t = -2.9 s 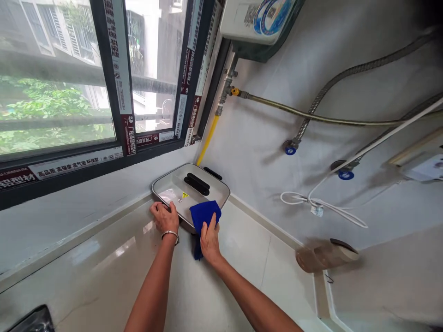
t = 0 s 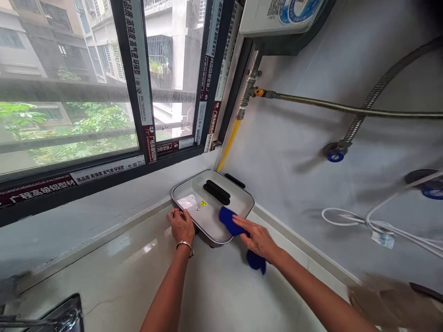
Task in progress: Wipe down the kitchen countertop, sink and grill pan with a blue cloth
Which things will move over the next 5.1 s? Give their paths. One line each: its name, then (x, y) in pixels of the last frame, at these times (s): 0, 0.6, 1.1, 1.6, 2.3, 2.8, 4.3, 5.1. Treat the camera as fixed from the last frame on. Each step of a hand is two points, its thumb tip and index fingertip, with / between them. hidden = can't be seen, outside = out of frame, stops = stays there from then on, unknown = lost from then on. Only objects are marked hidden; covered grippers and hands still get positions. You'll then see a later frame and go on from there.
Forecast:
blue cloth: (237, 229) (237, 189) (207, 179) (186, 192) (279, 319) outside hidden hidden
left hand: (185, 210)/(186, 214) (188, 211)/(186, 216) (187, 212)/(187, 217) (180, 217)/(185, 216) (178, 217)/(182, 212) (232, 318)/(228, 294) outside outside
right hand: (244, 234)/(230, 220) (237, 189)/(233, 183) (205, 180)/(201, 180) (192, 202)/(180, 198) outside/(259, 311) outside unknown

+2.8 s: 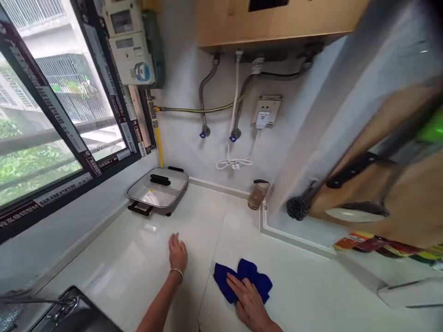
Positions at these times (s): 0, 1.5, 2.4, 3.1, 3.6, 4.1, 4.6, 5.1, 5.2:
blue cloth: (242, 280) outside (320, 317) (297, 324) (308, 321) (300, 295) (289, 304) outside (366, 317)
left hand: (180, 241)/(178, 233) (224, 326)/(215, 309) (233, 300)/(234, 298) outside/(288, 311) (275, 292)/(266, 282) (271, 280)/(264, 269) (240, 258)/(236, 245) (211, 241)/(205, 230) (211, 242)/(205, 230)
right hand: (245, 307)/(227, 281) outside/(340, 331) (351, 317)/(334, 311) (316, 325)/(297, 309) (354, 321)/(336, 319) (353, 315)/(349, 308) (269, 308)/(267, 283) (344, 316)/(351, 302) (335, 295)/(344, 286)

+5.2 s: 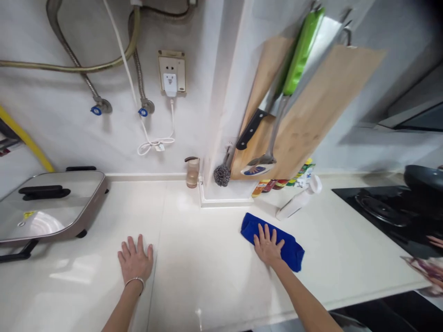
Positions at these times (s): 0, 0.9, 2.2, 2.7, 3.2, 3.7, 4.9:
blue cloth: (272, 241) (210, 285) (230, 293) (294, 296) (264, 242) (222, 224) (246, 283)
right hand: (255, 236)/(259, 225) (205, 311)/(197, 281) (220, 316)/(217, 283) (288, 299)/(282, 279) (255, 236)/(260, 225) (213, 216)/(220, 208) (243, 283)/(233, 264)

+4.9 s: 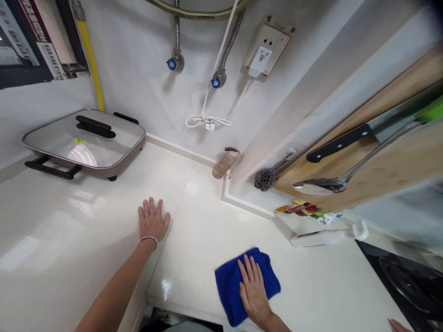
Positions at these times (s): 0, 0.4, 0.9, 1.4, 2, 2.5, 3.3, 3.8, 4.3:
blue cloth: (246, 284) (212, 228) (206, 218) (208, 217) (212, 217) (184, 225) (180, 225) (181, 227) (176, 226)
left hand: (168, 214)/(161, 201) (168, 215)/(161, 201) (165, 214)/(159, 201) (167, 213)/(168, 206) (193, 215)/(193, 212) (162, 214)/(157, 217) (160, 212)/(156, 211) (170, 214)/(165, 214) (158, 207)/(157, 196)
right hand: (242, 282)/(240, 262) (204, 227)/(207, 212) (219, 231)/(226, 215) (251, 297)/(255, 284) (254, 294)/(255, 281) (252, 296)/(253, 281) (253, 299)/(254, 284) stops

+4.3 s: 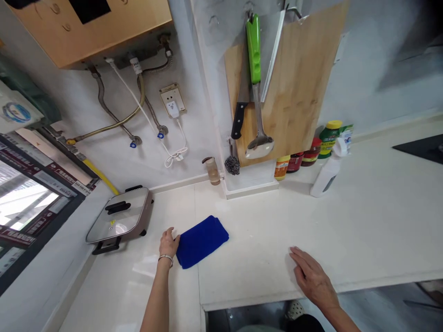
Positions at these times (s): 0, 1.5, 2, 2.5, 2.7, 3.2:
blue cloth: (201, 242) (198, 197) (195, 191) (208, 215) (245, 231) (226, 253)
left hand: (179, 235)/(176, 228) (212, 191)/(202, 187) (207, 185)/(201, 181) (224, 213)/(217, 203) (267, 238)/(257, 220) (235, 274)/(241, 253)

